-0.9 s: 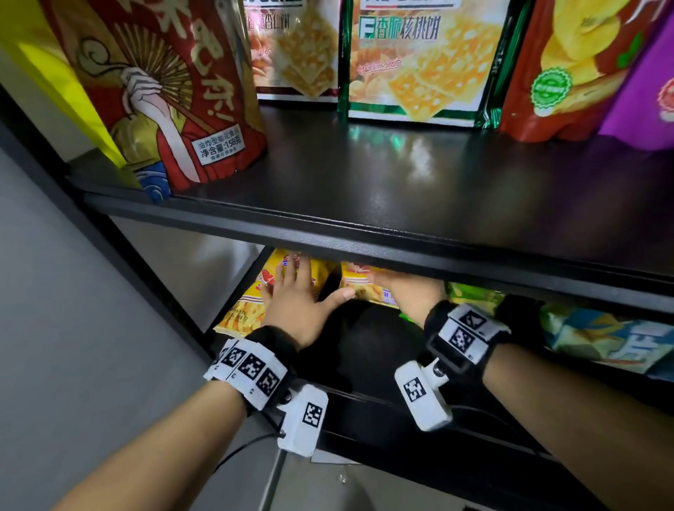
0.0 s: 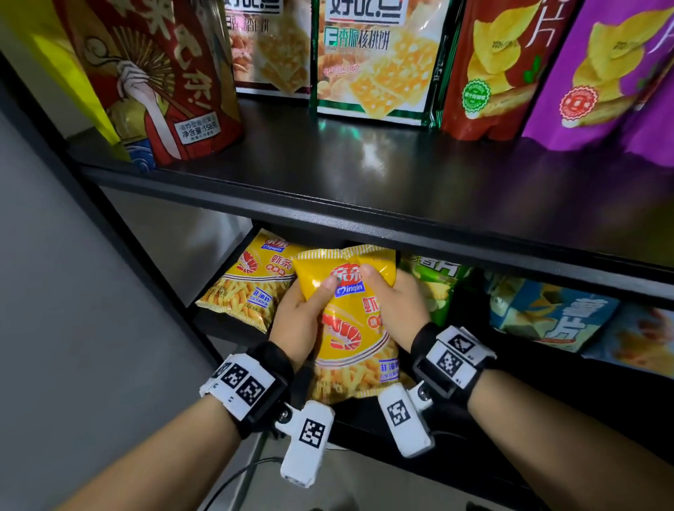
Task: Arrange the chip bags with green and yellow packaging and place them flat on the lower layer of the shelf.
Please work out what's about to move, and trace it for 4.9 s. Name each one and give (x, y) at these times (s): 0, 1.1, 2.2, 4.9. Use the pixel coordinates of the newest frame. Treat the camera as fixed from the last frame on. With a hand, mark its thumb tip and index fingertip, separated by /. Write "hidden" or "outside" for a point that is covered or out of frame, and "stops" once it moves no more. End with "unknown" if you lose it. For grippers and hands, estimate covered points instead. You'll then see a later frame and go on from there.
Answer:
yellow shrimp stick bag: (348, 325) (346, 322) (371, 298) hidden
yellow shrimp stick bag: (251, 280) (251, 280) (251, 280) (320, 261)
left hand: (341, 280)/(339, 276) (343, 310)/(328, 287) (364, 379)/(366, 311) (333, 261)/(310, 252)
right hand: (365, 264)/(358, 282) (383, 280)/(361, 270) (380, 309)/(364, 290) (347, 262)/(345, 264)

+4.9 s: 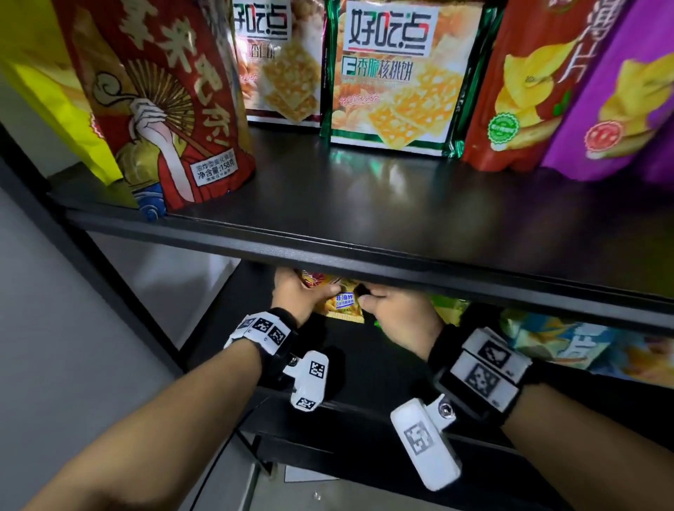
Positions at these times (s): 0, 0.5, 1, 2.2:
red snack pouch with fan picture: (163, 95) (163, 95) (168, 22) outside
bright yellow snack pouch: (51, 90) (51, 90) outside outside
left hand: (340, 290)/(313, 280) (189, 421)/(232, 383) outside unknown
right hand: (361, 293)/(356, 294) (348, 414)/(343, 442) outside outside

